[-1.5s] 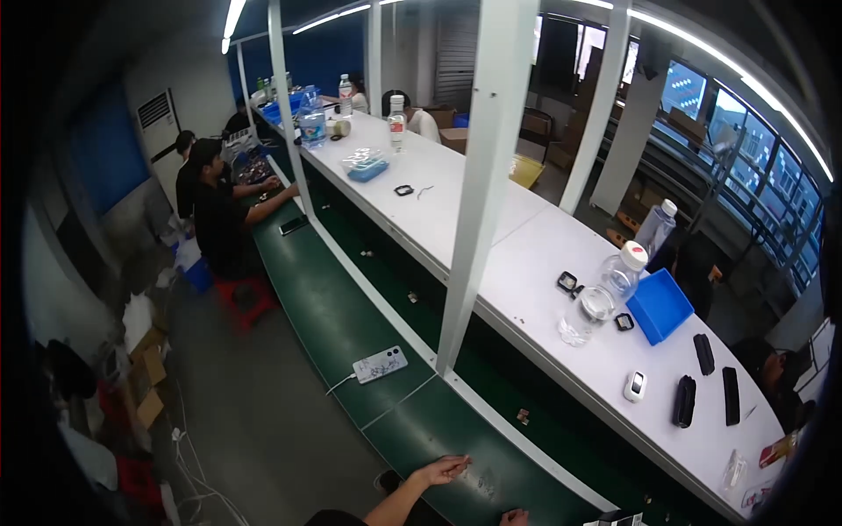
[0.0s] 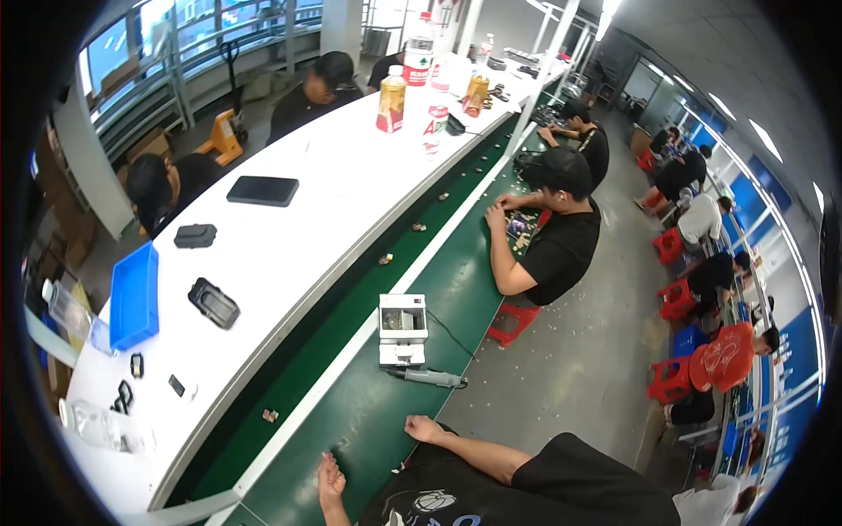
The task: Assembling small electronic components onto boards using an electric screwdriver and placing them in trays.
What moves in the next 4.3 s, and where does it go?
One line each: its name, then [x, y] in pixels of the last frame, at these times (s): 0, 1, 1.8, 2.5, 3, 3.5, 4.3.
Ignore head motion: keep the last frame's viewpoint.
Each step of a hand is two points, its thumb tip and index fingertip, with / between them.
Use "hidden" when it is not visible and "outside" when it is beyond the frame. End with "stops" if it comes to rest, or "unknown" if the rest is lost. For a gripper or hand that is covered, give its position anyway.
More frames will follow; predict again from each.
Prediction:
grey electric screwdriver: [428, 377] [423, 381] [437, 380] [613, 377] [515, 404] [504, 394] [487, 376]
left hand: [321, 455]/[328, 457] [341, 393]/[349, 397] [340, 417]/[335, 419] [360, 376]/[367, 378] [453, 361]/[461, 368] [356, 380]/[367, 384] [384, 376]/[376, 379]
right hand: [404, 429]/[407, 427] [423, 377]/[428, 391] [426, 369]/[447, 372] [617, 365]/[616, 370] [526, 382]/[514, 384] [521, 524]/[522, 523] [504, 366]/[502, 360]

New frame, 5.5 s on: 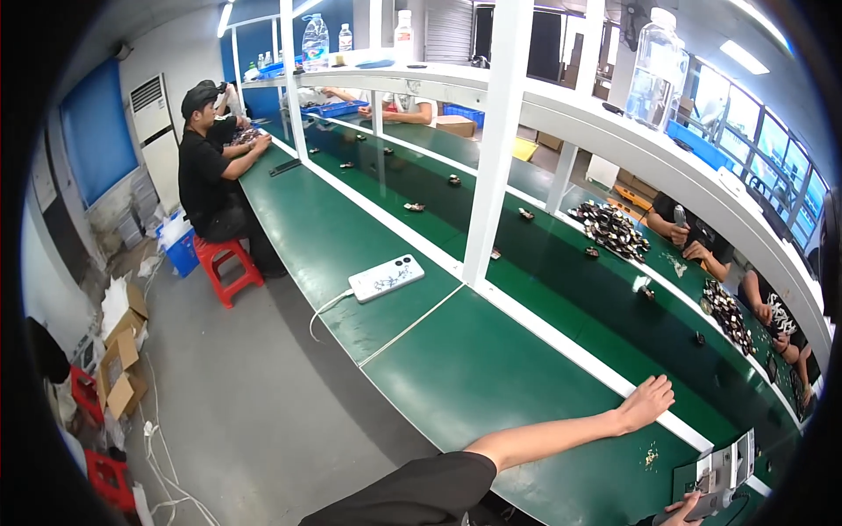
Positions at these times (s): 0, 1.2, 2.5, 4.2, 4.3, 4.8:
grey electric screwdriver: [701, 506] outside [749, 470] [662, 454] stops
small black and pink electronic module: [649, 376] [649, 376] [569, 433] [586, 453] stops
left hand: [667, 400]/[664, 394] [658, 384]/[668, 358] [561, 430]/[576, 432] [565, 465]/[578, 459] stops
right hand: [700, 490]/[702, 489] [685, 508]/[692, 509] [767, 446]/[759, 452] [672, 451]/[670, 445] [670, 453]/[668, 448] [652, 449]/[660, 450]

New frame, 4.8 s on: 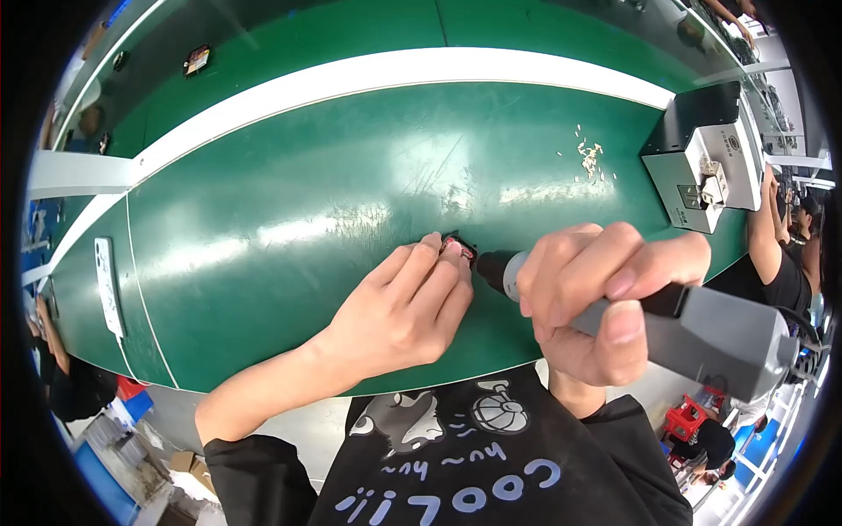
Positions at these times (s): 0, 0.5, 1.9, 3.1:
grey electric screwdriver: [645, 313] [714, 327] [789, 194] [675, 310]
small black and pink electronic module: [458, 250] [467, 173] [530, 32] [530, 32]
small black and pink electronic module: [197, 60] [197, 60] [482, 257] [471, 271]
left hand: [436, 288]/[453, 262] [442, 191]/[465, 172] [417, 260]/[444, 239] [453, 295]/[458, 279]
right hand: [618, 309]/[642, 269] [746, 329]/[736, 286] [796, 163]/[785, 170] [671, 293]/[665, 251]

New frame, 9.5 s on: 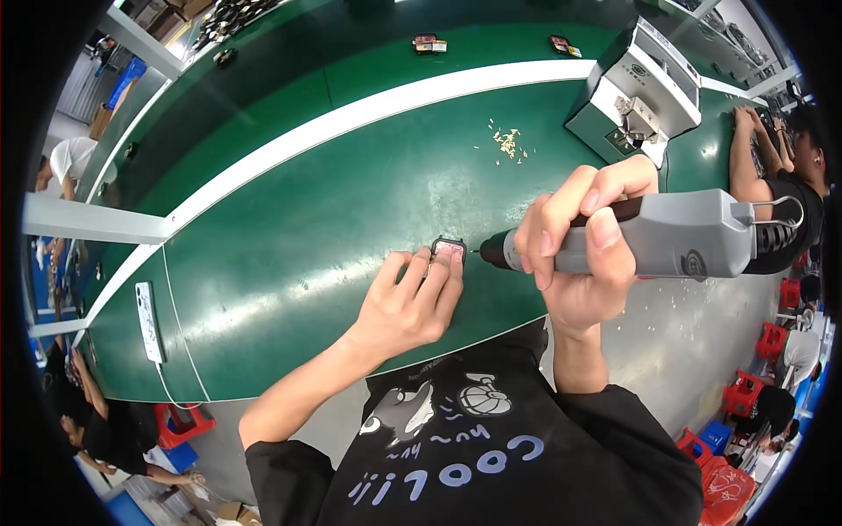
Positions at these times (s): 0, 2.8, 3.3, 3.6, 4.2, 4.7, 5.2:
grey electric screwdriver: [631, 239] hidden hidden [599, 258] [695, 237] [682, 227] hidden
small black and pink electronic module: [449, 251] hidden [387, 52] stops
left hand: [437, 276]/[449, 255] [358, 434]/[362, 433] [290, 457]/[299, 452] unknown

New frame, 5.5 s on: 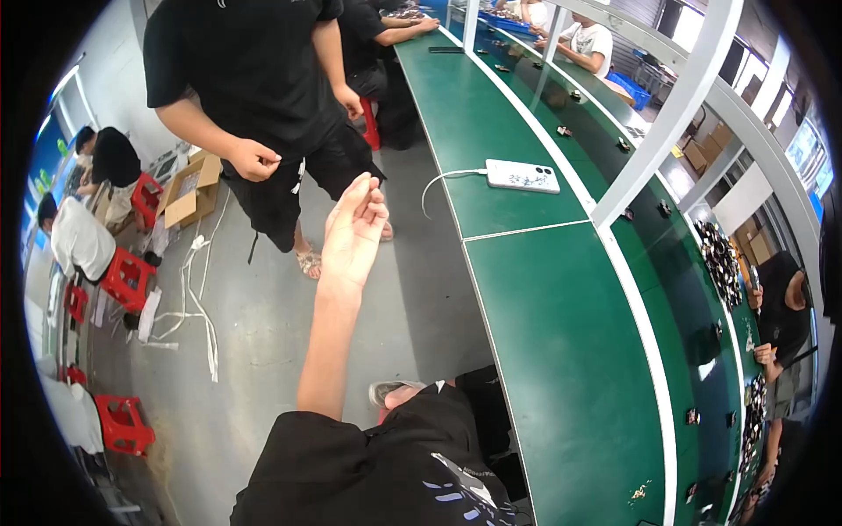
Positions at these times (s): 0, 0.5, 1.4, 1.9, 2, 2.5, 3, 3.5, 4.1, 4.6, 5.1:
left hand: [357, 186]/[365, 175] [457, 219]/[463, 209] unknown
right hand: outside outside outside outside outside outside outside [649, 506]/[641, 510] [656, 511]/[645, 514] [647, 518]/[637, 521] outside

